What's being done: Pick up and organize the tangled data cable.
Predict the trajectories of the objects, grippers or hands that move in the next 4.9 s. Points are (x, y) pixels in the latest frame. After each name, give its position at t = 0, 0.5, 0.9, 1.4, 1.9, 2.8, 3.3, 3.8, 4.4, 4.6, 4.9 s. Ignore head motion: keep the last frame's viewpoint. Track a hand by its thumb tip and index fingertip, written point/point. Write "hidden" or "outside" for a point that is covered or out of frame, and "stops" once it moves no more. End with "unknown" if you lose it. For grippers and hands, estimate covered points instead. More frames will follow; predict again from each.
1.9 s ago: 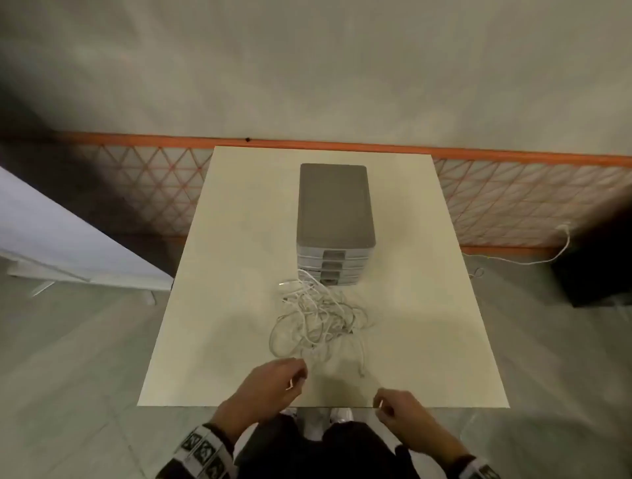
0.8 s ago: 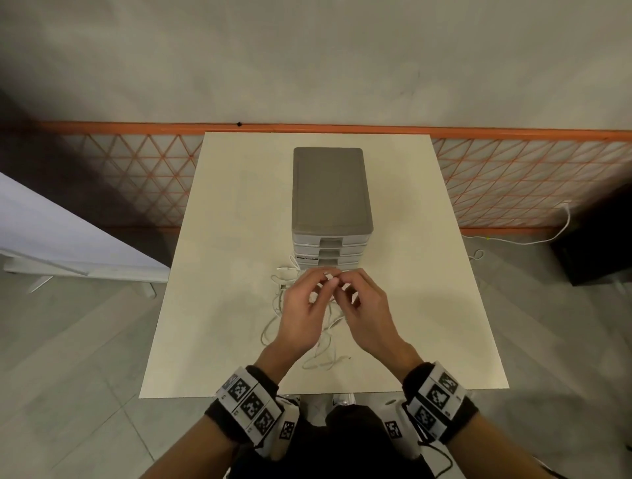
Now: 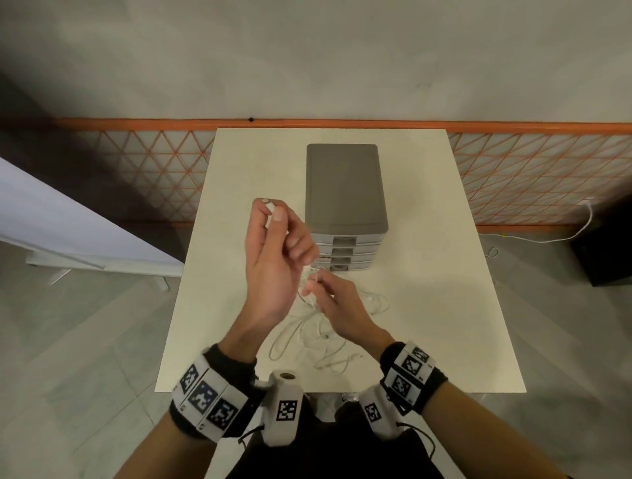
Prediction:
tangled white data cables: (316, 321) (327, 318) (319, 307) (338, 311) (339, 308) (342, 311) (342, 311) (339, 312) (331, 308) (337, 312) (319, 307)
left hand: (282, 206)/(286, 224) (340, 273)/(339, 270) (280, 238)/(282, 266) (330, 275)/(316, 239) (301, 248)/(304, 265) (327, 260)/(325, 274) (322, 271)/(307, 250) (318, 264)/(320, 277) (288, 282)/(286, 282) (326, 270)/(316, 256) (263, 271)/(278, 283)
right hand: (311, 282)/(313, 296) (341, 266)/(342, 277) (342, 279)/(346, 292) (338, 270)/(337, 273) (338, 268)/(345, 281) (335, 266)/(334, 269) (349, 259)/(341, 253) (341, 270)/(338, 270) (345, 263)/(336, 255) (345, 261)/(333, 250) (336, 321)/(325, 310)

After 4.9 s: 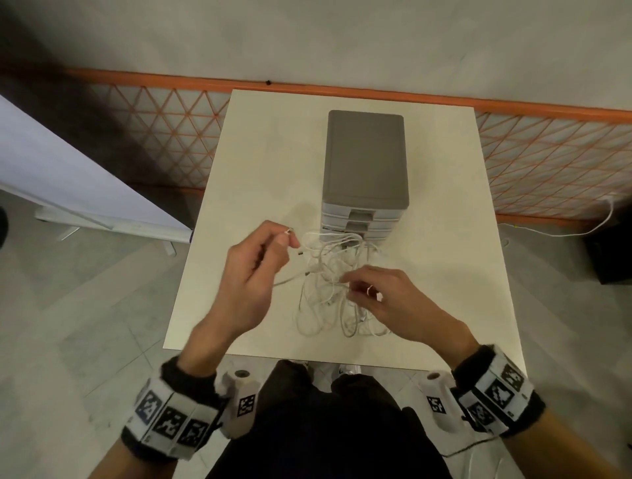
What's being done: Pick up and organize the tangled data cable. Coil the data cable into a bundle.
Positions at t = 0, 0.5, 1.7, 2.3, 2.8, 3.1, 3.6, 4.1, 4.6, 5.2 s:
tangled white data cables: (334, 277) (340, 291) (375, 299) (351, 288) (354, 288) (332, 284) (340, 282) (356, 284) (353, 283) (360, 289)
left hand: (284, 233)/(298, 246) (259, 293)/(269, 302) (384, 219)/(391, 235) (306, 173)/(323, 193) (346, 246)/(345, 258) (278, 208)/(287, 233) (276, 251)/(269, 227) (356, 241)/(347, 240) (307, 229)/(299, 251) (355, 234)/(352, 247)
right hand: (350, 292)/(339, 280) (349, 369)/(342, 370) (393, 230)/(402, 217) (338, 258)/(336, 259) (349, 235)/(355, 253) (341, 257)/(346, 271) (361, 242)/(353, 237) (366, 239)/(355, 233) (370, 246)/(363, 249) (364, 234)/(356, 227)

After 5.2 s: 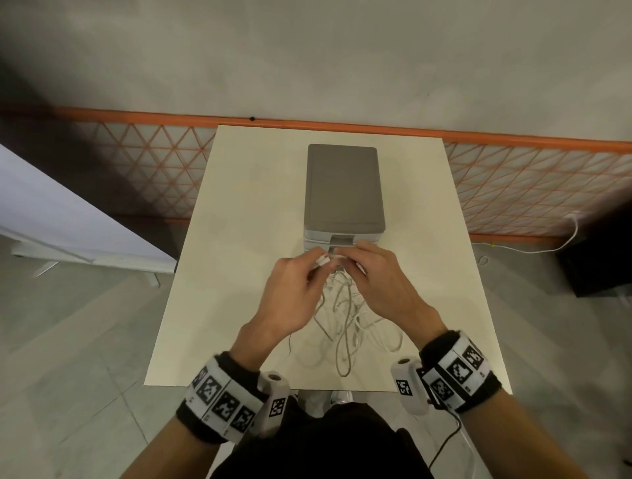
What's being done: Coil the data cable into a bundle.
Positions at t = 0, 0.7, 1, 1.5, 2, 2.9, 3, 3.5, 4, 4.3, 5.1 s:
tangled white data cables: (341, 311) (332, 300) (333, 314) (317, 319) (298, 325) (316, 300) (323, 299) (331, 306) (327, 307) (331, 308) (329, 297)
left hand: (333, 259)/(331, 271) (281, 265)/(269, 241) (322, 268)/(317, 253) (209, 288)/(219, 309) (212, 277)/(228, 292) (270, 220)/(283, 232) (285, 209)/(292, 224) (283, 194)/(295, 207) (293, 213)/(295, 221) (323, 231)/(325, 254) (274, 245)/(280, 259)
right hand: (343, 258)/(335, 252) (352, 259)/(348, 258) (340, 286)/(334, 287) (325, 413)/(314, 410) (318, 297)/(321, 303) (311, 240)/(312, 233) (315, 234)/(314, 222) (313, 245)/(317, 246) (343, 254)/(347, 273) (332, 241)/(342, 258) (368, 210)/(360, 209)

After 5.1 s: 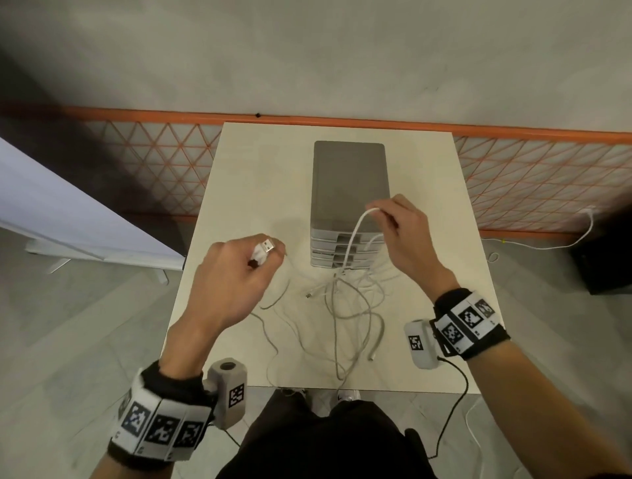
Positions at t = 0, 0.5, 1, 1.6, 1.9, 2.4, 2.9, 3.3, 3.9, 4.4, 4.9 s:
tangled white data cables: (336, 298) (344, 304) (330, 304) (339, 298) (337, 306) (314, 306) (295, 338) (299, 333) (333, 322) (346, 315) (349, 301)
left hand: (280, 246)/(286, 260) (344, 233)/(335, 246) (280, 231)/(289, 251) (355, 234)/(330, 227) (326, 226)/(326, 250) (258, 238)/(240, 270) (252, 378)/(236, 350) (222, 325)/(218, 347) (320, 289)/(313, 306) (382, 254)/(367, 256) (350, 209)/(356, 225)
right hand: (375, 209)/(368, 208) (346, 232)/(340, 231) (354, 248)/(348, 247) (350, 241)/(341, 234) (328, 262)/(330, 263) (352, 287)/(344, 297) (261, 406)/(258, 411) (314, 394)/(314, 402) (385, 351)/(378, 349) (388, 272)/(386, 272) (358, 236)/(362, 242)

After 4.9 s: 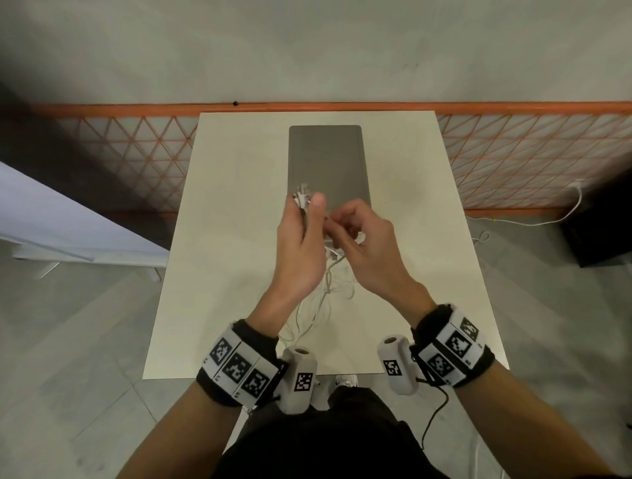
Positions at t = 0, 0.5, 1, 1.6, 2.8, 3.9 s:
tangled white data cables: (321, 286) (280, 285) (286, 285) (305, 285) (310, 298) (307, 302)
left hand: (316, 193)/(323, 209) (205, 172)/(230, 195) (240, 193)/(241, 213) (318, 236)/(321, 234) (297, 232)/(290, 251) (305, 235)/(293, 254)
right hand: (328, 221)/(333, 227) (312, 269)/(312, 280) (330, 250)/(344, 266) (323, 229)/(322, 238) (319, 232)/(319, 243) (316, 238)/(308, 236)

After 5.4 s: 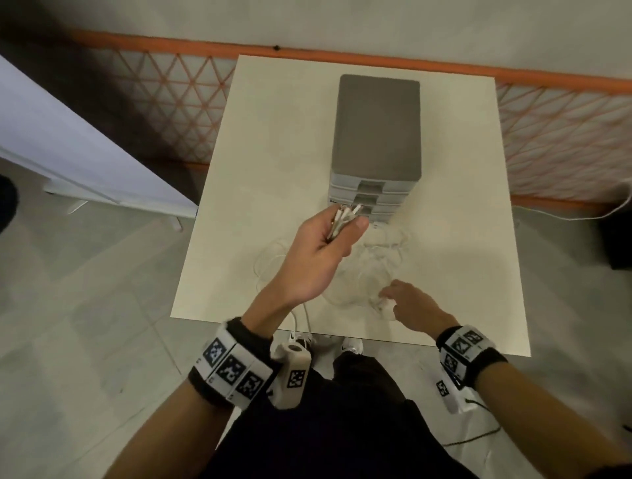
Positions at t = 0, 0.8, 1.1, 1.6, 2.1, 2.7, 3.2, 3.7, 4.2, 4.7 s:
tangled white data cables: (341, 272) (355, 256) (362, 243) (355, 239) (303, 218) (356, 236) (322, 234) (330, 249) (344, 234) (277, 220)
left hand: (357, 223)/(344, 243) (372, 182)/(369, 202) (383, 163)/(389, 182) (366, 154)/(376, 171) (239, 84)/(261, 116) (379, 186)/(361, 203) (329, 160)/(307, 187) (339, 232)/(322, 216) (352, 195)/(339, 201) (262, 152)/(265, 179)
right hand: (402, 306)/(383, 299) (406, 231)/(401, 231) (389, 184)/(384, 183) (372, 172)/(385, 167) (363, 225)/(364, 237) (374, 189)/(365, 187) (370, 200)/(367, 217) (364, 206)/(360, 214) (371, 204)/(367, 215) (368, 228)/(360, 227)

